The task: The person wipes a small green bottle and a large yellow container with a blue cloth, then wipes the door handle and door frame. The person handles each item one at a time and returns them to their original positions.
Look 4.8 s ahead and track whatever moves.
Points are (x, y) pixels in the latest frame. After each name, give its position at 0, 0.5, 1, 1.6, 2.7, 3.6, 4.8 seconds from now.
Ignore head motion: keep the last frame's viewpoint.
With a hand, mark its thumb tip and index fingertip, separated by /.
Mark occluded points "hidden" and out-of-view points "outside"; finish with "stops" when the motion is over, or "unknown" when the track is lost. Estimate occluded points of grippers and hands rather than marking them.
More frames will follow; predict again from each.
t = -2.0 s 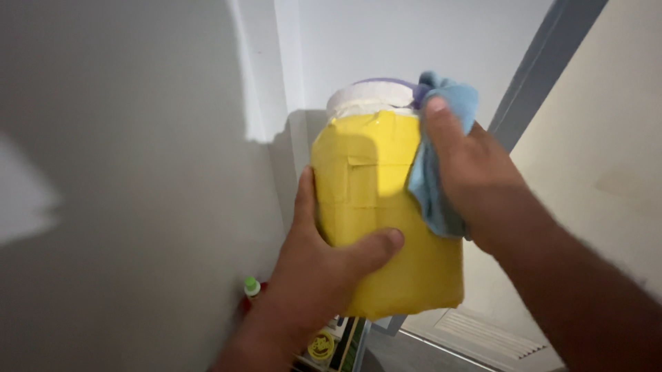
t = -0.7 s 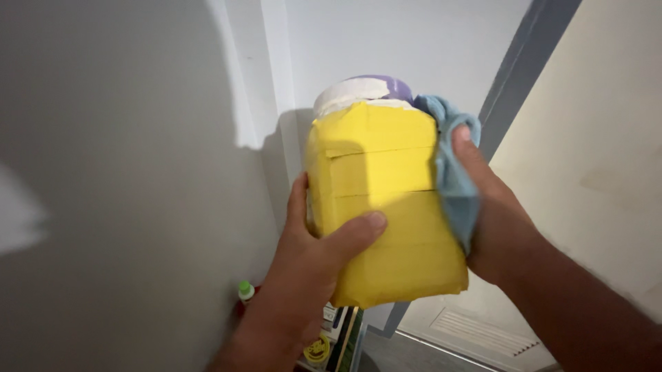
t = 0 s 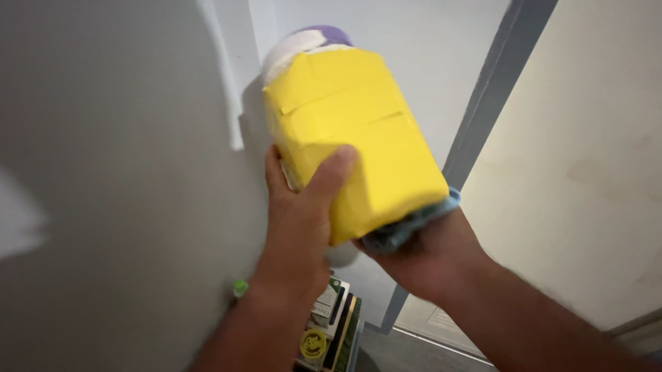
large yellow container with purple lid: (352, 139) (332, 93) (324, 100) (313, 117) (306, 102) (316, 102) (320, 114)
light blue cloth: (412, 224) (379, 207) (398, 169) (403, 157) (389, 150) (388, 188) (380, 227)
left hand: (343, 154)/(288, 141) (350, 118)/(269, 133) (334, 114)/(269, 145) (325, 119)/(259, 145) (301, 114)/(264, 147) (307, 110)/(269, 133) (291, 109)/(296, 117)
right hand: (409, 171)/(375, 168) (376, 165)/(334, 155) (412, 137)/(360, 156) (420, 132)/(383, 141) (405, 117)/(367, 135) (398, 199)/(377, 213) (404, 200)/(369, 199)

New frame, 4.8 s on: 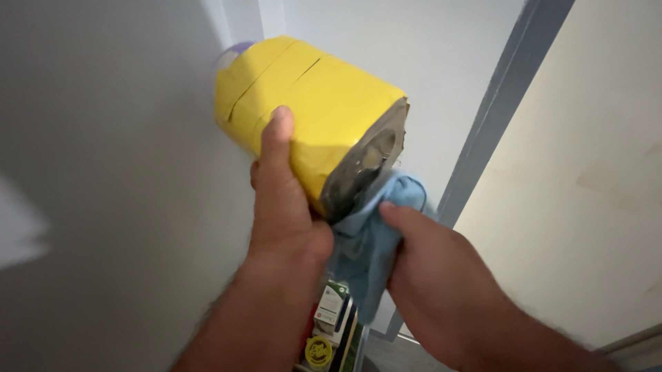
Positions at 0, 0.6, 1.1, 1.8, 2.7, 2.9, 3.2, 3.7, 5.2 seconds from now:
large yellow container with purple lid: (310, 122) (324, 118) (325, 143) (354, 163) (343, 161) (331, 157) (316, 174) (318, 168) (347, 180)
light blue cloth: (372, 238) (433, 156) (415, 151) (428, 235) (416, 193) (394, 176) (382, 172) (369, 164) (409, 166)
left hand: (278, 118)/(288, 125) (283, 117)/(323, 109) (310, 156)/(295, 145) (313, 175)/(338, 160) (359, 168)/(308, 168) (339, 178)/(315, 180) (339, 184)/(311, 186) (336, 181)/(307, 181) (344, 197)/(313, 189)
right hand: (396, 210)/(361, 209) (460, 104)/(409, 109) (426, 104)/(383, 125) (439, 196)/(383, 183) (413, 156)/(395, 160) (369, 197)/(385, 139) (399, 157)/(401, 140) (365, 231)/(353, 169) (415, 137)/(412, 125)

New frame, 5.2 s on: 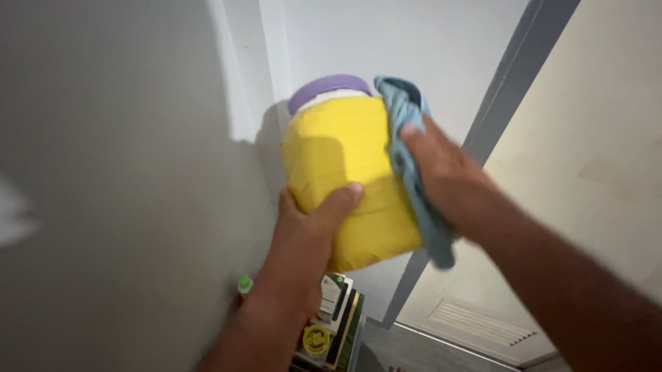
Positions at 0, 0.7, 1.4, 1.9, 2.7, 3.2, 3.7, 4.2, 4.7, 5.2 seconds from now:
large yellow container with purple lid: (354, 174) (386, 196) (389, 206) (401, 216) (404, 208) (414, 228) (423, 244) (386, 219) (391, 208) (391, 184)
light blue cloth: (412, 160) (451, 174) (444, 154) (421, 147) (482, 182) (514, 197) (509, 182) (443, 183) (477, 255) (458, 271)
left hand: (353, 189)/(318, 184) (379, 219)/(342, 187) (382, 216)/(348, 194) (412, 233)/(371, 186) (382, 223)/(360, 197) (392, 254)/(353, 192) (410, 282)/(355, 199) (377, 238)/(348, 204) (352, 221)/(370, 198) (346, 195)/(336, 182)
right hand: (419, 131)/(414, 121) (460, 110)/(434, 135) (443, 132)/(428, 137) (430, 131)/(410, 138) (463, 113)/(435, 135) (452, 126)/(429, 149) (435, 116)/(423, 144) (456, 149)/(440, 152) (424, 185)/(402, 196) (445, 200)/(410, 213)

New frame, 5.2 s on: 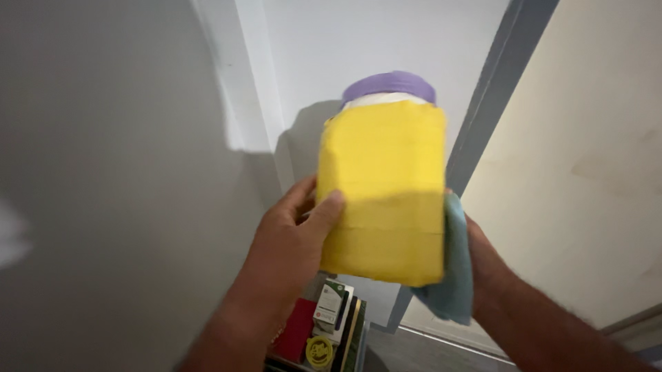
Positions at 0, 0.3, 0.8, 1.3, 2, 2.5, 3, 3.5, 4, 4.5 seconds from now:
large yellow container with purple lid: (383, 181) (350, 169) (344, 173) (405, 167) (393, 109) (387, 120) (385, 127) (388, 142) (383, 158) (378, 211)
light blue cloth: (453, 267) (426, 238) (411, 209) (502, 196) (440, 229) (464, 224) (456, 228) (458, 241) (438, 171) (451, 218)
left hand: (336, 195)/(326, 181) (380, 191)/(298, 170) (362, 193)/(301, 175) (422, 200)/(339, 150) (413, 152)/(313, 109) (392, 171)/(298, 127) (393, 180)/(301, 124) (395, 189)/(303, 130) (384, 200)/(313, 159) (397, 258)/(324, 186)
right hand: (438, 195)/(403, 209) (436, 160)/(401, 181) (417, 162)/(422, 138) (462, 117)/(432, 125) (433, 187)/(394, 178) (446, 175)/(410, 174) (440, 181)/(405, 185) (433, 187)/(399, 191) (457, 107)/(442, 125) (419, 130)/(396, 173)

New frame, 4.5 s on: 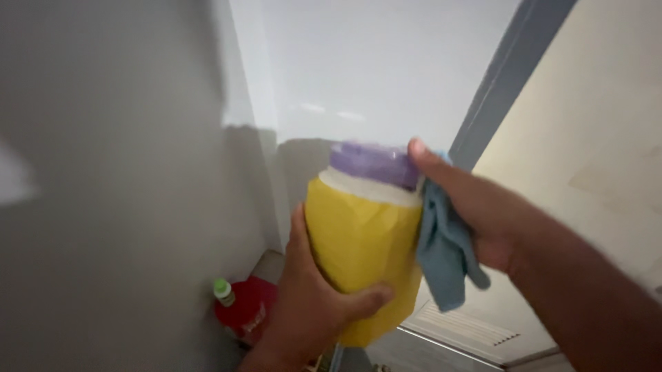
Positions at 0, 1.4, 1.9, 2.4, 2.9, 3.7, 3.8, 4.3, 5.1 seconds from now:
large yellow container with purple lid: (367, 240) (256, 308) (241, 297) (235, 295) (241, 303) (258, 286) (258, 286) (258, 286) hidden
light blue cloth: (447, 243) (298, 302) (282, 290) (272, 279) (281, 287) (370, 223) (386, 210) (458, 171) (637, 221)
left hand: (386, 286)/(312, 198) (278, 345)/(243, 310) (255, 324)/(218, 298) (251, 313)/(219, 297) (250, 307)/(238, 301) (352, 190)/(366, 199) (378, 178)/(386, 186) (492, 187)/(452, 163) outside/(632, 193)
right hand: (417, 146)/(390, 189) (268, 275)/(256, 271) (254, 267)/(250, 257) (244, 264)/(240, 246) (258, 262)/(257, 254) (387, 220)/(380, 199) (416, 215)/(414, 194) (532, 246)/(518, 231) (624, 217)/(581, 208)

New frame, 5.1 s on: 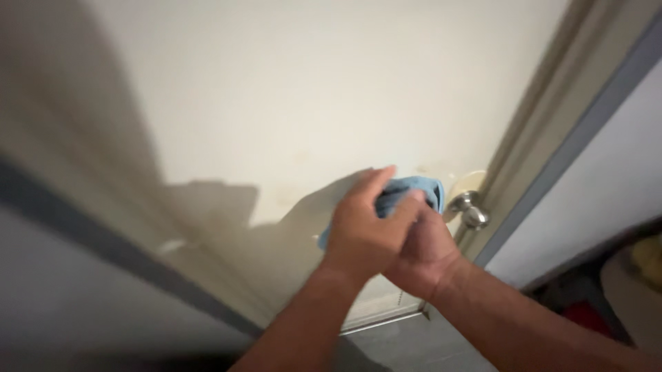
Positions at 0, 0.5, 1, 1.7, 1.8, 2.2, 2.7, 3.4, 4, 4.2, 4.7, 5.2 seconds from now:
light blue cloth: (403, 196) (418, 176) (503, 172) (484, 203) (483, 207) (472, 218) (471, 225) (474, 232) (499, 201) (499, 190) (512, 149) (510, 164)
left hand: (414, 193)/(391, 168) (338, 178)/(337, 175) (390, 188)/(393, 188) (426, 199)/(420, 202) (430, 203)/(425, 206) (442, 217)/(452, 203) (441, 222)/(456, 215) (453, 223)/(467, 213) (478, 196)/(473, 212) (475, 185)/(462, 199) (456, 168)/(444, 168) (408, 188)/(395, 213)
right hand: (398, 191)/(365, 194) (405, 158)/(386, 164) (525, 158)/(517, 159) (466, 215)/(465, 218) (473, 208)/(471, 216) (470, 221)/(465, 224) (465, 229)/(454, 226) (491, 221)/(469, 223) (485, 204)/(476, 215) (483, 200)/(486, 207) (491, 159)/(514, 148) (512, 159)/(529, 142)

